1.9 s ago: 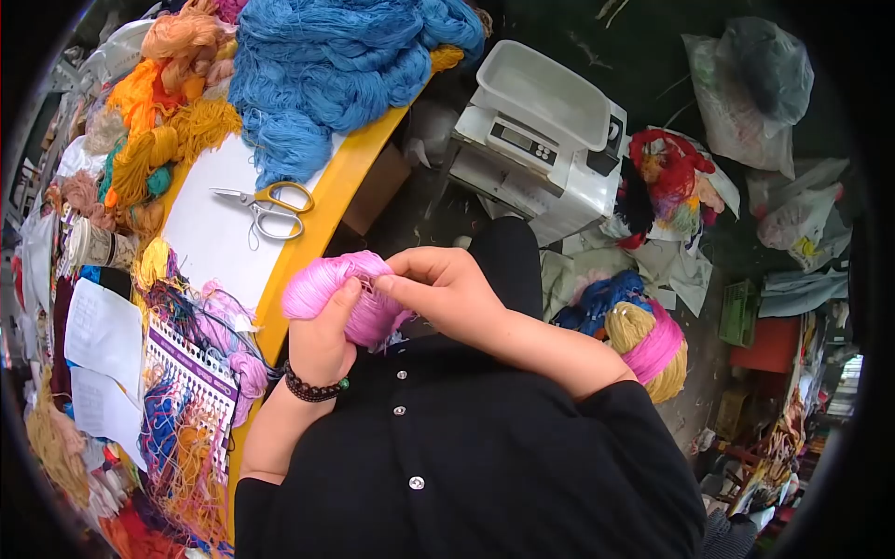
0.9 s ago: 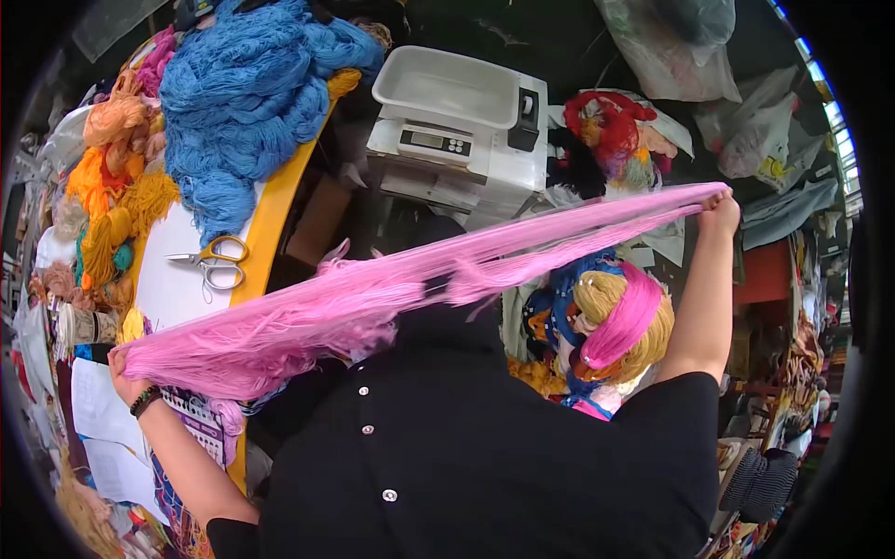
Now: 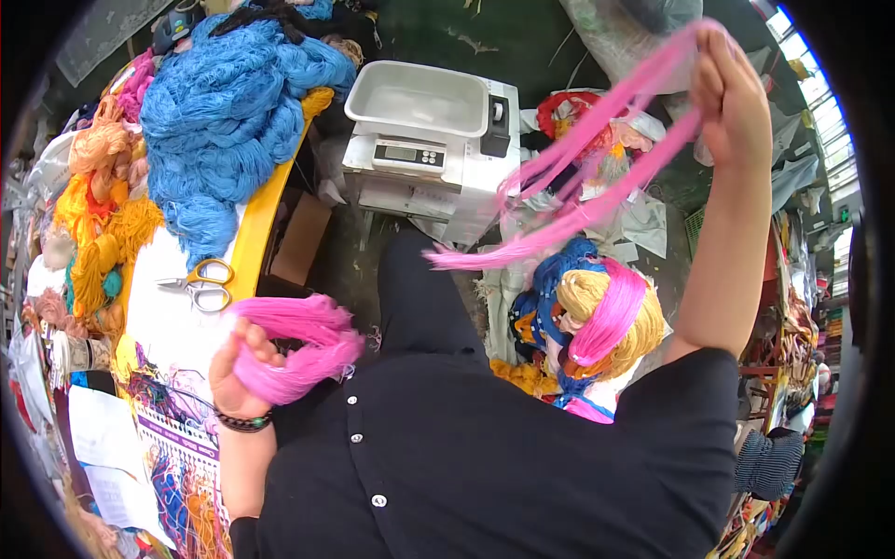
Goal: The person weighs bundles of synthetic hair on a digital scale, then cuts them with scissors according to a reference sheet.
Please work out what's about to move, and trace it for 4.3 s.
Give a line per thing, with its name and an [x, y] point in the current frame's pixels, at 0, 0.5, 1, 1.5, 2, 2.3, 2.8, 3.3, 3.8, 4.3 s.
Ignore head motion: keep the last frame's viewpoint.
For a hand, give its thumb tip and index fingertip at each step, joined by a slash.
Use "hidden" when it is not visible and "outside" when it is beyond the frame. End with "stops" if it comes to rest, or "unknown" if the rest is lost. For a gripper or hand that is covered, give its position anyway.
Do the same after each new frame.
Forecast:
large pink synthetic hair bundle: [291, 342] [289, 341] [287, 340] [298, 312] [288, 311] [285, 318] [304, 319] [282, 323] [258, 341] [249, 368]
thin pink hair strand bundle: [615, 154] [504, 89] [421, 58] [401, 99] [402, 105] [402, 105] [402, 105] [397, 105] [295, 232] [279, 296]

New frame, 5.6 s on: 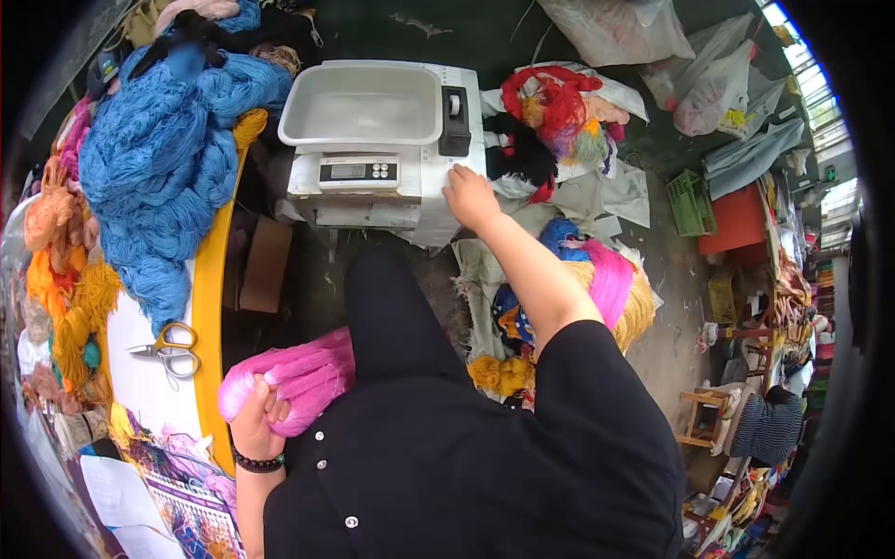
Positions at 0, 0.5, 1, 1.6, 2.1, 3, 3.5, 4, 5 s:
large pink synthetic hair bundle: [287, 380] [291, 368] [290, 372] [292, 372] [289, 376] [231, 422] [234, 439] [234, 435] [240, 430]
left hand: [260, 383]/[263, 387] [261, 375]/[268, 374] [262, 376]/[270, 376] [261, 373]/[269, 372] [259, 375]/[269, 376] [258, 408]/[258, 403] [255, 419]/[253, 409] [259, 414]/[257, 410] [258, 423]/[253, 416]
right hand: [447, 189]/[453, 172] [461, 187]/[455, 181] [456, 183]/[458, 177] [462, 181]/[461, 181] [458, 178]/[460, 177] [276, 408]/[266, 399] [270, 414]/[264, 407] [269, 407]/[267, 401] [333, 338]/[330, 321]

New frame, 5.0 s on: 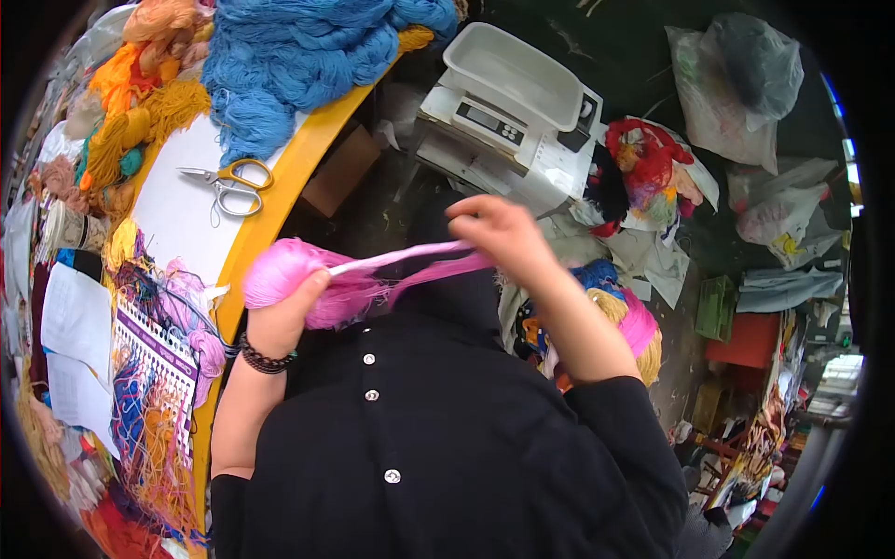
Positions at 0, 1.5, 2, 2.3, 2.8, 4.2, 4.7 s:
large pink synthetic hair bundle: [296, 277] [295, 261] [268, 260] [256, 270] [221, 295] hidden [322, 243]
thin pink hair strand bundle: [420, 260] [468, 272] stops
medium pink hair strand bundle: hidden hidden [439, 165] [574, 203] [605, 268] hidden [515, 64]
left hand: [323, 278]/[321, 268] [315, 247]/[323, 236] [165, 253]/[177, 263] [126, 258]/[124, 267] [101, 263]/[101, 276] unknown
right hand: [456, 226]/[452, 214] [331, 245]/[333, 249] [475, 189]/[456, 207] [690, 172]/[683, 178] [740, 225]/[739, 225] unknown

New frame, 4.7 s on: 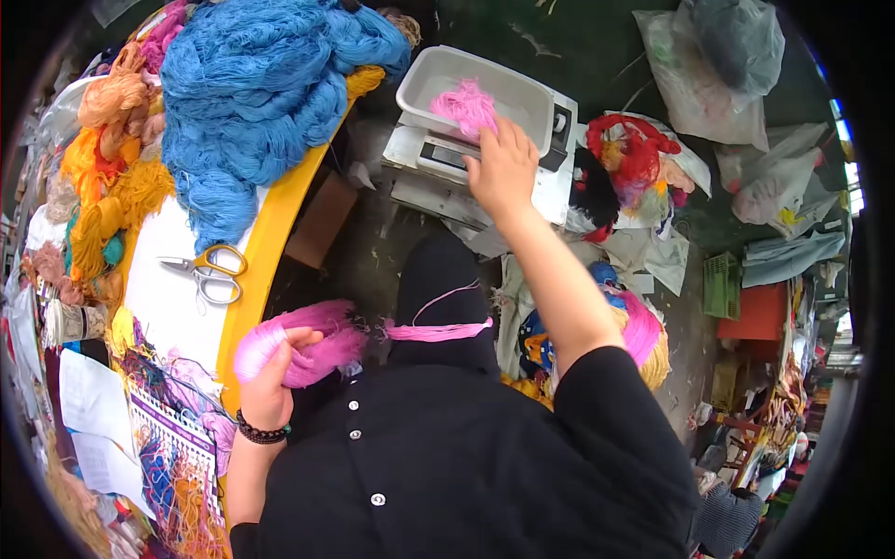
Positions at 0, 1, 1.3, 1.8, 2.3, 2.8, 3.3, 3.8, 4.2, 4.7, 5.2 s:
large pink synthetic hair bundle: [296, 345] [292, 360] [295, 357] [286, 351] [254, 369] [245, 378] [252, 374] [301, 379] [295, 380] [289, 362] [290, 363]
medium pink hair strand bundle: [466, 108] [465, 122] [465, 122] [455, 109] [272, 331] [251, 415] [264, 415] [429, 266] [635, 87] [638, 44] [521, 53]
left hand: [282, 343]/[304, 335] [320, 348]/[324, 317] [313, 346]/[324, 321] [288, 343]/[304, 324] [271, 350]/[288, 355] [268, 352]/[286, 350] [274, 354]/[283, 346] [285, 404]/[289, 414] [245, 373]/[247, 383] stops
right hand: [469, 157]/[479, 136] [329, 342]/[328, 338] [345, 321]/[346, 312] [457, 136]/[465, 127] [291, 369]/[283, 367] [293, 355]/[286, 362] [300, 355]/[292, 363] outside/[512, 4] unknown

